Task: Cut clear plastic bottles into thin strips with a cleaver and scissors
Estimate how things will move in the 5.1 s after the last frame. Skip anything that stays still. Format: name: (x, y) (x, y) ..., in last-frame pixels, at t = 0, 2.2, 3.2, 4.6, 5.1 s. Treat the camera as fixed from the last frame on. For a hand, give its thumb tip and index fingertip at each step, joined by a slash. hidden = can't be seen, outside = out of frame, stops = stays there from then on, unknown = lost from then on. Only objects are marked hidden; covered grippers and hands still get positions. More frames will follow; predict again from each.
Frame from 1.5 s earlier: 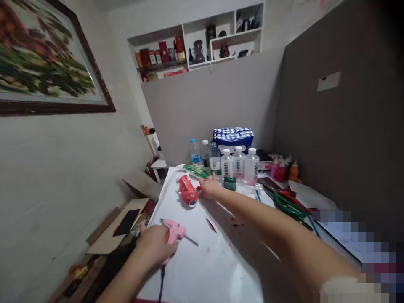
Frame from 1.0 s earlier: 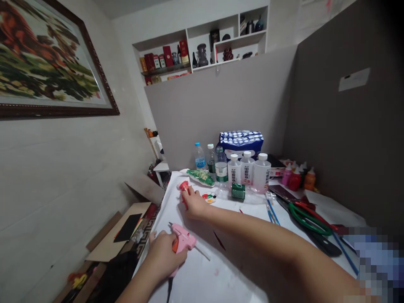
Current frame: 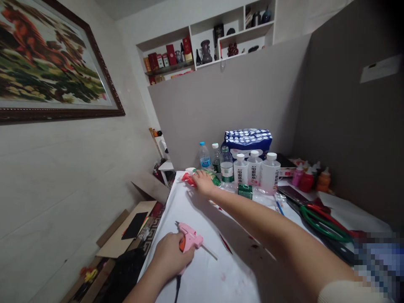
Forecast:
red bottle craft: (191, 179) (227, 192) stops
pink glue gun: (190, 237) (234, 260) stops
clear uncapped bottle with green label: (247, 193) hidden (200, 175) (204, 178) (203, 178)
white tissue: (347, 213) (347, 213) (345, 200) (334, 191) (360, 190)
left hand: (191, 245)/(183, 249) outside/(312, 240) (209, 179)/(212, 173) (212, 183)/(215, 177) (212, 183)/(216, 177)

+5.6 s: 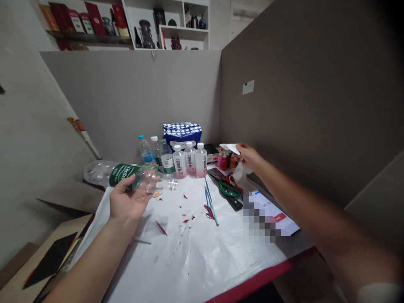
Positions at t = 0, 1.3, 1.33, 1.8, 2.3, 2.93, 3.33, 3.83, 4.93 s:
clear uncapped bottle with green label: (129, 177) hidden hidden (135, 197) (145, 190) (148, 189) (150, 188) (154, 193) (160, 190)
white tissue: (239, 164) (196, 208) (195, 208) (228, 219) (241, 220) (210, 247) (205, 267) (202, 275) (202, 278)
thin white plastic bottle ring: hidden hidden hidden hidden hidden hidden (188, 213) (197, 227) (199, 225)
right hand: (229, 146)/(229, 144) (205, 222)/(202, 210) (206, 222)/(204, 216) (229, 205)/(218, 216) (239, 193)/(237, 201) (192, 200)/(193, 204) (196, 223)/(193, 227) (179, 237)/(170, 227) (186, 231)/(179, 227)

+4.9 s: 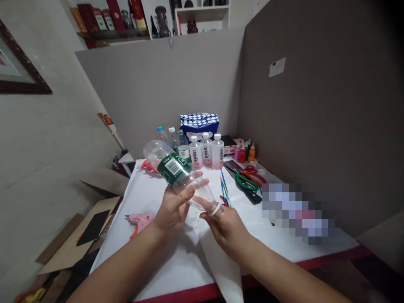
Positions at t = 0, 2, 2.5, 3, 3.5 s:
clear uncapped bottle with green label: (179, 175) (137, 160) (139, 160) (140, 159) (161, 162)
white tissue: (218, 257) (253, 161) (256, 163) hidden hidden
red and green handled scissors: (247, 178) (247, 178) (243, 178) (242, 170) (253, 176)
left hand: (193, 184)/(195, 172) (152, 169)/(147, 165) (148, 169)/(143, 169) (147, 170)/(142, 167) (170, 172)/(171, 163)
right hand: (203, 214)/(195, 210) (247, 155)/(247, 152) (241, 173)/(242, 169) (242, 168)/(242, 166) (234, 170)/(239, 177)

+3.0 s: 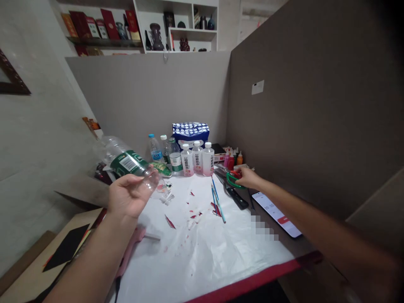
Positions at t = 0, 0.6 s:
clear uncapped bottle with green label: (133, 167) (155, 170)
red and green handled scissors: (232, 178) (241, 182)
left hand: (139, 179)/(134, 176) (163, 181)/(164, 172)
right hand: (231, 176)/(232, 174) (225, 178)/(229, 184)

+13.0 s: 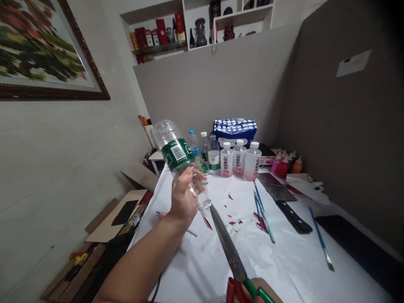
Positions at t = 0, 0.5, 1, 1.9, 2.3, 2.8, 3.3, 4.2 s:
clear uncapped bottle with green label: (181, 161) (186, 166) (176, 161) (185, 167) (187, 169) (183, 165) (201, 170) (250, 204)
red and green handled scissors: hidden hidden (257, 246) (267, 239) stops
thin white plastic bottle ring: (206, 206) (211, 217) (202, 206) (215, 220) (217, 221) (226, 254) (248, 272) outside
left hand: (190, 169)/(198, 168) (192, 169)/(201, 171) (178, 165)/(191, 165) (193, 176)/(202, 173) (195, 181)/(205, 173) (186, 172)/(202, 171) (211, 178)/(219, 177) (235, 237)/(243, 206)

